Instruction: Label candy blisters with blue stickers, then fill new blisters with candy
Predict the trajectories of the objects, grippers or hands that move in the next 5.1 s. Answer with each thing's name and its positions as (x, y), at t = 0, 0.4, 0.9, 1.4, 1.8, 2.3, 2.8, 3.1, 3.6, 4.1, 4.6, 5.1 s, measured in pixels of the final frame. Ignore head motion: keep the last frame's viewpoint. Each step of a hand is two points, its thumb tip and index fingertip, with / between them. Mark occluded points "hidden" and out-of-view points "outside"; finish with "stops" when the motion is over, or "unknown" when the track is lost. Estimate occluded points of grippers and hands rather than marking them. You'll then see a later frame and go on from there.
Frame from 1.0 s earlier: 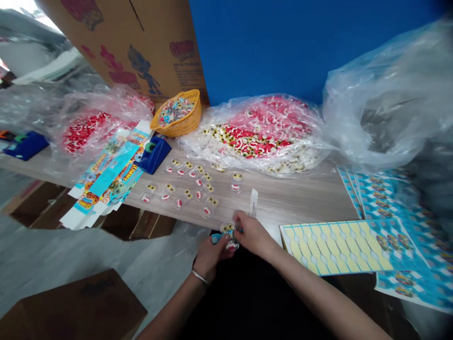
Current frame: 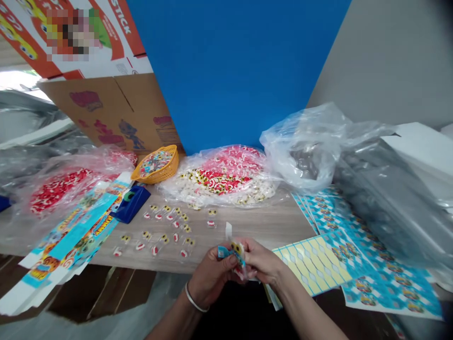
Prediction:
clear candy blister: (241, 260) (236, 240) (235, 245) (210, 227) hidden hidden hidden hidden hidden hidden hidden hidden
clear candy blister: (211, 218) (211, 218) (211, 218) (211, 218) (211, 218) (217, 226) (250, 240) stops
yellow sticker backing sheet: (315, 265) (315, 265) (315, 265) (315, 265) (315, 265) (315, 265) (302, 269) (307, 280) (315, 271) (311, 268) (308, 268) (314, 266)
blue sticker label: (236, 256) (234, 241) (235, 245) (211, 226) hidden hidden hidden hidden hidden hidden hidden hidden
blue sticker label: hidden hidden hidden hidden hidden hidden hidden hidden hidden (307, 224) (322, 224) (364, 215)
left hand: (237, 256)/(238, 258) (233, 238)/(229, 236) (232, 240)/(234, 239) (207, 220)/(206, 221) (151, 148)/(145, 151) (186, 223)/(189, 219) (283, 243)/(288, 239) (320, 245)/(319, 234) (303, 222)/(295, 221) (312, 231)/(311, 230) (311, 235)/(309, 232) (319, 249)/(326, 240)
right hand: (235, 252)/(233, 256) (240, 237)/(239, 240) (238, 243)/(235, 244) (220, 242)/(219, 242) (235, 236)/(235, 231) (218, 236)/(217, 218) (297, 259)/(300, 259) (324, 284)/(322, 297) (329, 263)/(329, 268) (311, 229)/(306, 224) (331, 220)/(327, 228) (372, 216)/(366, 217)

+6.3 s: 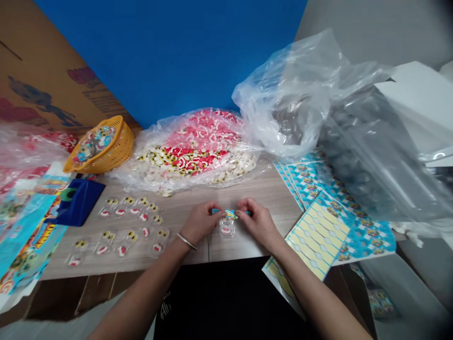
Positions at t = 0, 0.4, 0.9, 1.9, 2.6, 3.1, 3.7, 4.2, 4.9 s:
clear candy blister: (226, 225) (226, 223) (226, 222) (196, 263) (237, 242) (241, 220) (241, 231) (209, 226) hidden
blue sticker label: (229, 214) (226, 222) (227, 222) (194, 265) (232, 236) (234, 218) (241, 231) (209, 225) hidden
left hand: (227, 213)/(224, 215) (221, 221)/(217, 214) (221, 222)/(216, 217) (198, 262)/(199, 262) (237, 240)/(240, 238) (242, 219)/(234, 210) (240, 229)/(238, 221) (210, 225)/(212, 223) (78, 167)/(74, 161)
right hand: (238, 212)/(239, 209) (235, 221)/(235, 217) (234, 222)/(234, 217) (209, 254)/(212, 238) (238, 237)/(236, 233) (247, 218)/(243, 220) (244, 230)/(240, 231) (213, 227)/(212, 226) (188, 238)/(189, 235)

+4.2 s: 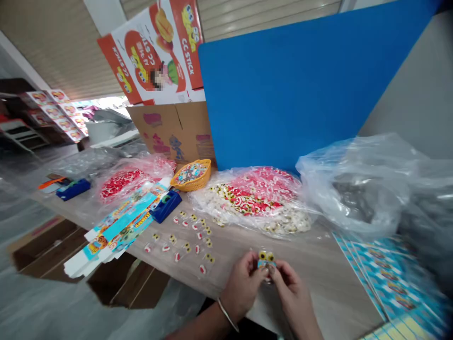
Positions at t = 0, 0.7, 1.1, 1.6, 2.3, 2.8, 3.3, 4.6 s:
clear candy blister: (206, 263) (206, 263) (201, 266) (241, 265) (302, 262) (310, 264) stops
clear candy blister: (203, 246) (203, 246) (207, 246) (212, 247) (284, 273) (288, 278) stops
clear candy blister: (199, 225) (199, 225) hidden hidden (260, 241) stops
clear candy blister: (204, 232) (204, 232) hidden hidden (274, 250) stops
yellow sticker backing sheet: (403, 331) (403, 331) (403, 331) (403, 331) (403, 331) outside outside outside
left hand: (268, 264)/(268, 264) (187, 185)/(186, 181) (192, 249)/(200, 237) (205, 249)/(212, 236) (282, 276)/(279, 254) (358, 325)/(356, 299) (426, 310)/(403, 300) (407, 339)/(426, 332)
right hand: (270, 267)/(264, 268) (236, 272)/(234, 269) (197, 286)/(193, 275) (225, 284)/(217, 273) (303, 288)/(294, 269) outside outside outside

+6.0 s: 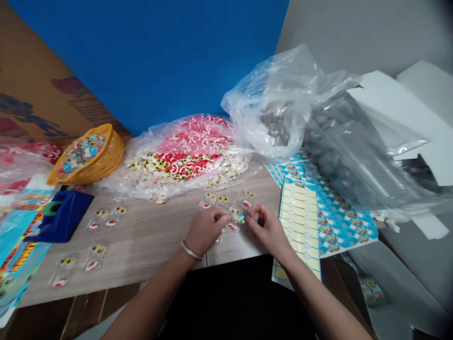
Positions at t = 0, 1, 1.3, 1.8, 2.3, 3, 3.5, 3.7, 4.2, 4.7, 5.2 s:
clear candy blister: (248, 199) (248, 199) (248, 199) (249, 199) (255, 214) (253, 255) (245, 267) (240, 249) (249, 243) (246, 231) (254, 225)
blue sticker label: (238, 218) (250, 208) (251, 205) (250, 199) (255, 213) (251, 256) (246, 265) (242, 249) (249, 243) (245, 233) (251, 227)
left hand: (229, 216)/(230, 219) (246, 205)/(246, 201) (244, 200)/(243, 197) (242, 193)/(243, 191) (248, 209)/(245, 207) (252, 267)/(249, 269) (246, 263)/(244, 265) (243, 250)/(241, 247) (250, 244)/(248, 241) (251, 236)/(247, 232) (242, 225)/(235, 223)
right hand: (247, 218)/(249, 215) (260, 209)/(257, 202) (261, 205)/(258, 201) (257, 198)/(259, 194) (261, 213)/(261, 207) (261, 250)/(258, 241) (253, 261)/(253, 252) (262, 244)/(254, 228) (264, 237)/(262, 241) (250, 230)/(251, 235) (262, 227)/(256, 229)

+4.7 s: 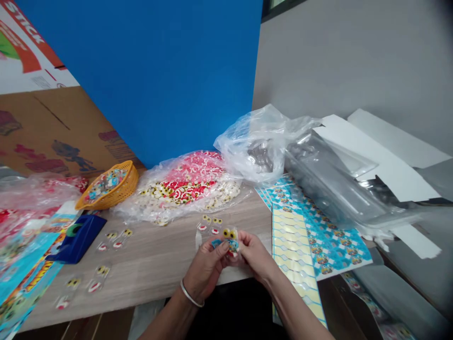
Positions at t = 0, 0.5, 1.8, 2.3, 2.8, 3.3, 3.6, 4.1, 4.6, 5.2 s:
yellow sticker backing sheet: (294, 260) (294, 260) (291, 267) (291, 274) (287, 268) (286, 267) (285, 265) (279, 260) (274, 253) (274, 253)
blue sticker label: hidden hidden hidden hidden hidden hidden (286, 210) (322, 192) (262, 205) (197, 228)
left hand: (231, 244)/(231, 244) (226, 237)/(223, 237) (165, 181)/(164, 176) (285, 216)/(280, 210) (290, 218)/(286, 215) (289, 219)/(284, 215) (287, 219)/(282, 215) (268, 213)/(266, 204) (265, 207)/(266, 210) (201, 231)/(202, 234)
right hand: (232, 241)/(236, 248) (242, 238)/(240, 242) (291, 226)/(290, 225) (296, 220)/(294, 215) (289, 212)/(287, 214) (287, 213)/(283, 212) (287, 207)/(285, 213) (334, 189)/(330, 196) (264, 226)/(259, 217) (230, 261)/(225, 232)

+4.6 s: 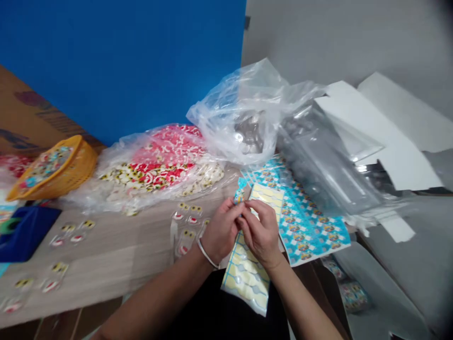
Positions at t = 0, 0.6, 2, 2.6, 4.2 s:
clear candy blister: (204, 230) (205, 238) (210, 242) (209, 256) (207, 249)
blue sticker label: (241, 197) (161, 226) (210, 240) (207, 254) (200, 251)
left hand: (243, 202)/(246, 204) (165, 229)/(169, 231) (199, 238)/(202, 238) (198, 255)/(203, 253) (199, 257)/(201, 241)
right hand: (242, 221)/(237, 212) (205, 254)/(200, 225) (219, 242)/(218, 243) (216, 254)/(207, 242) (192, 250)/(207, 243)

